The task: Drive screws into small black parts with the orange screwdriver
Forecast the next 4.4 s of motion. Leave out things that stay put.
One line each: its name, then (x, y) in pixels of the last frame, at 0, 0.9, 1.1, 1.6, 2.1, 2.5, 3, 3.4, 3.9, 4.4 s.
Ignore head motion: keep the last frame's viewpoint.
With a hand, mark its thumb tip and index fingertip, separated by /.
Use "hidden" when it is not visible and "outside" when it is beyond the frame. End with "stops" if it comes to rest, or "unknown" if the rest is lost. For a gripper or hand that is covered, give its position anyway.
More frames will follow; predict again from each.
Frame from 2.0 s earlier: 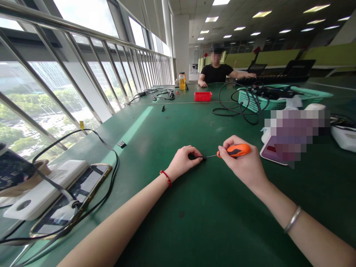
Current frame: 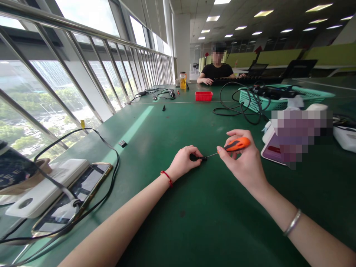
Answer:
orange and black screwdriver: (232, 147) (212, 158) (213, 158) (212, 159) (211, 158) (215, 155) (211, 163) (213, 163) (229, 147) (229, 147)
small black plastic part: (198, 158) (199, 158) (199, 158) (199, 158) (198, 158) (199, 158) (200, 160) (201, 160) (199, 158) (186, 157)
left hand: (200, 161)/(202, 160) (201, 160)/(201, 160) (201, 160)/(202, 160) (202, 160)/(201, 160) (198, 160)/(197, 159) (200, 165)/(199, 164) (200, 164)/(199, 163) (200, 163)/(199, 163) (200, 164)/(201, 164) (185, 161)/(187, 162)
right hand: (218, 149)/(228, 137) (207, 161)/(204, 157) (208, 161)/(205, 158) (208, 161)/(205, 158) (206, 161)/(204, 157) (209, 158)/(207, 155) (205, 165)/(203, 161) (208, 162)/(205, 162) (222, 147)/(219, 147) (221, 148)/(219, 147)

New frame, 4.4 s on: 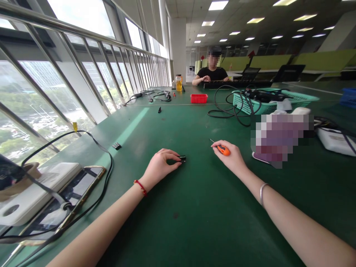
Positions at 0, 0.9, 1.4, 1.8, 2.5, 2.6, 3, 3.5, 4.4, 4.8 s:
orange and black screwdriver: (221, 149) (217, 151) (216, 151) (215, 152) (213, 150) (209, 145) (205, 133) (205, 127) (200, 131) (201, 131)
small black plastic part: (180, 159) (127, 167) (127, 168) (138, 152) (157, 140) (170, 142) (185, 145) (187, 148) stops
left hand: (179, 163)/(181, 164) (129, 167)/(126, 170) (130, 167)/(127, 169) (140, 152)/(135, 153) (158, 141)/(157, 142) (172, 142)/(171, 143) (185, 148)/(187, 147) (189, 150)/(190, 149) stops
right hand: (214, 150)/(212, 149) (212, 153)/(209, 153) (211, 153)/(208, 153) (210, 154)/(207, 154) (206, 151)/(204, 151) (203, 147)/(201, 147) (200, 135)/(199, 132) (198, 126)/(201, 128) (194, 132)/(197, 130) (193, 128)/(202, 124)

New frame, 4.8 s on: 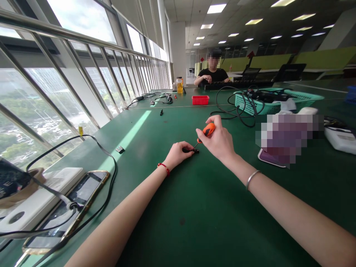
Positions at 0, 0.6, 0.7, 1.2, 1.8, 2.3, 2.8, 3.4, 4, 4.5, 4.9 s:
orange and black screwdriver: (206, 133) (206, 136) (203, 133) (203, 132) (206, 137) (207, 136) (206, 136) (204, 132) (207, 136) (213, 134) (212, 134)
right hand: (198, 130)/(207, 126) (197, 133)/(203, 130) (197, 136)/(203, 125) (196, 136)/(201, 126) (194, 136)/(203, 123) (198, 133)/(203, 128) (197, 134)/(202, 132) (197, 135)/(201, 124) (198, 134)/(202, 133) (208, 130)/(213, 137) (206, 131)/(211, 136)

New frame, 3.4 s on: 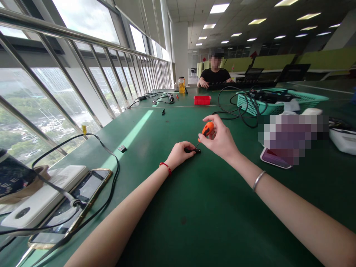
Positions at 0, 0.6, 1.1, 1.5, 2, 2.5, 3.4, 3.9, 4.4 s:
orange and black screwdriver: (206, 132) (209, 136) (215, 134) (214, 134) (213, 134) (213, 134) (215, 134) (212, 131) (213, 130)
right hand: (199, 135)/(204, 124) (200, 134)/(204, 133) (210, 130)/(215, 137) (208, 131)/(213, 136) (204, 129)/(210, 131) (206, 128)/(210, 126) (207, 129)/(212, 129) (206, 132)/(210, 125) (206, 129)/(212, 122)

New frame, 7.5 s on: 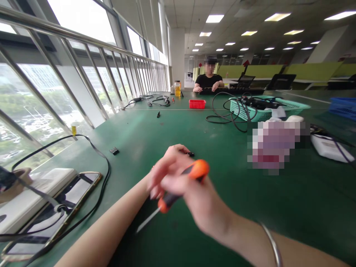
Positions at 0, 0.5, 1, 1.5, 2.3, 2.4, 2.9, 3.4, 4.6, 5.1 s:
orange and black screwdriver: (179, 189) (202, 150) (200, 153) (200, 154) (203, 152) (202, 153) (200, 155) (210, 147) (207, 150) (207, 151)
small black plastic part: (189, 154) (187, 154) (189, 154) (188, 156) (189, 155) (190, 156) (191, 158) (189, 156) hidden (134, 157)
left hand: (187, 155)/(190, 155) (188, 156)/(190, 155) (189, 156)/(190, 156) (189, 156)/(190, 156) (190, 159)/(190, 159) stops
right hand: (170, 160)/(158, 161) (195, 155)/(197, 151) (195, 156)/(194, 155) (195, 158)/(194, 156) (200, 157)/(197, 155) (198, 159)/(197, 155) (197, 160)/(195, 158) (203, 149)/(203, 150) (203, 153)/(201, 153) (203, 153)/(202, 153)

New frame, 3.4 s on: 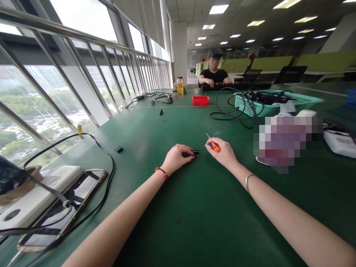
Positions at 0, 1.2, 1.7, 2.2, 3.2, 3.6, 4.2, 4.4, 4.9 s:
small black plastic part: (192, 154) hidden (138, 155) (138, 155) (145, 153) stops

